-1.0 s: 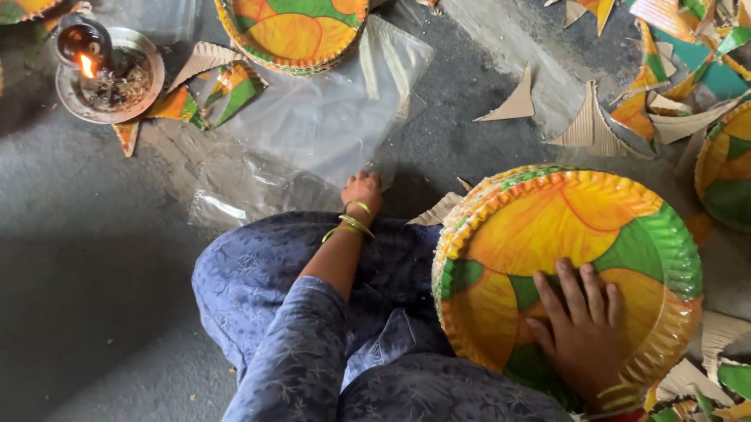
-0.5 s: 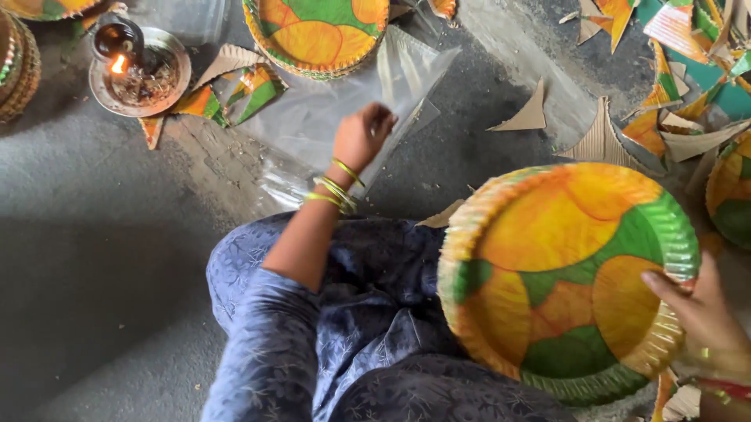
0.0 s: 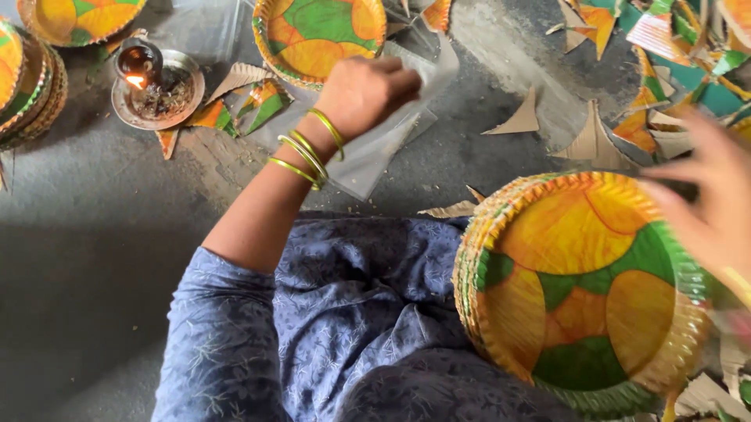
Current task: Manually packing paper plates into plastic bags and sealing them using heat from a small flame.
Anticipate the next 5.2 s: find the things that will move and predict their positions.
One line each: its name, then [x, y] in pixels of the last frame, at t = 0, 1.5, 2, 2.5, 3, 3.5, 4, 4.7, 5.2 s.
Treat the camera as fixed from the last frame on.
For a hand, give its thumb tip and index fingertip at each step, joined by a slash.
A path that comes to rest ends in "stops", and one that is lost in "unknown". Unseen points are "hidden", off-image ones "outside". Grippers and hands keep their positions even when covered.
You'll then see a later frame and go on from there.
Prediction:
clear plastic bag: [370, 135] [343, 176] [350, 177] [354, 172] [357, 161] [330, 122] [266, 179] [248, 263] [259, 298]
left hand: [417, 96]/[408, 86] [337, 159]/[329, 157] [335, 130]/[333, 126] [342, 142]/[325, 137] [271, 133]/[269, 121] [159, 17]/[151, 16] [185, 283]/[184, 272] [378, 299]/[347, 264] [343, 265]/[343, 261]
right hand: [596, 170]/[612, 107] [381, 115]/[351, 92] [384, 121]/[403, 116] [415, 114]/[439, 113] [468, 94]/[487, 85] [496, 15]/[507, 16] [418, 229]/[421, 222] [337, 372]/[337, 367] [372, 260]/[369, 248]

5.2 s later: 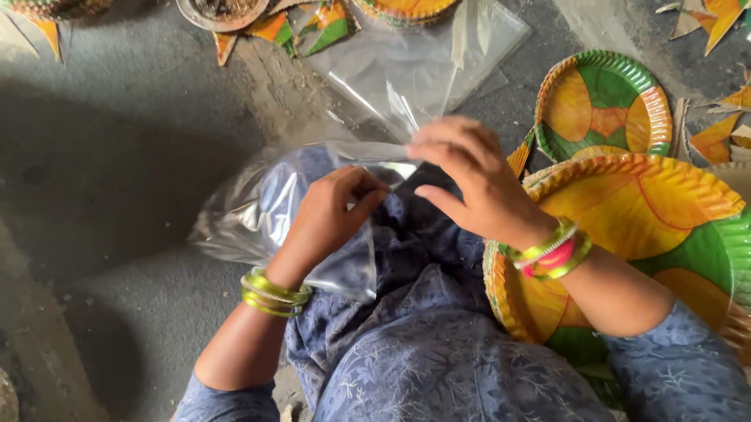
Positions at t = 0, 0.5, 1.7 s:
clear plastic bag: [287, 213] [380, 159] [375, 169]
left hand: [378, 194]/[378, 189] [395, 179]/[387, 141] [361, 186]/[357, 181]
right hand: [416, 192]/[416, 177] [439, 151]/[447, 148] [487, 122]/[501, 126]

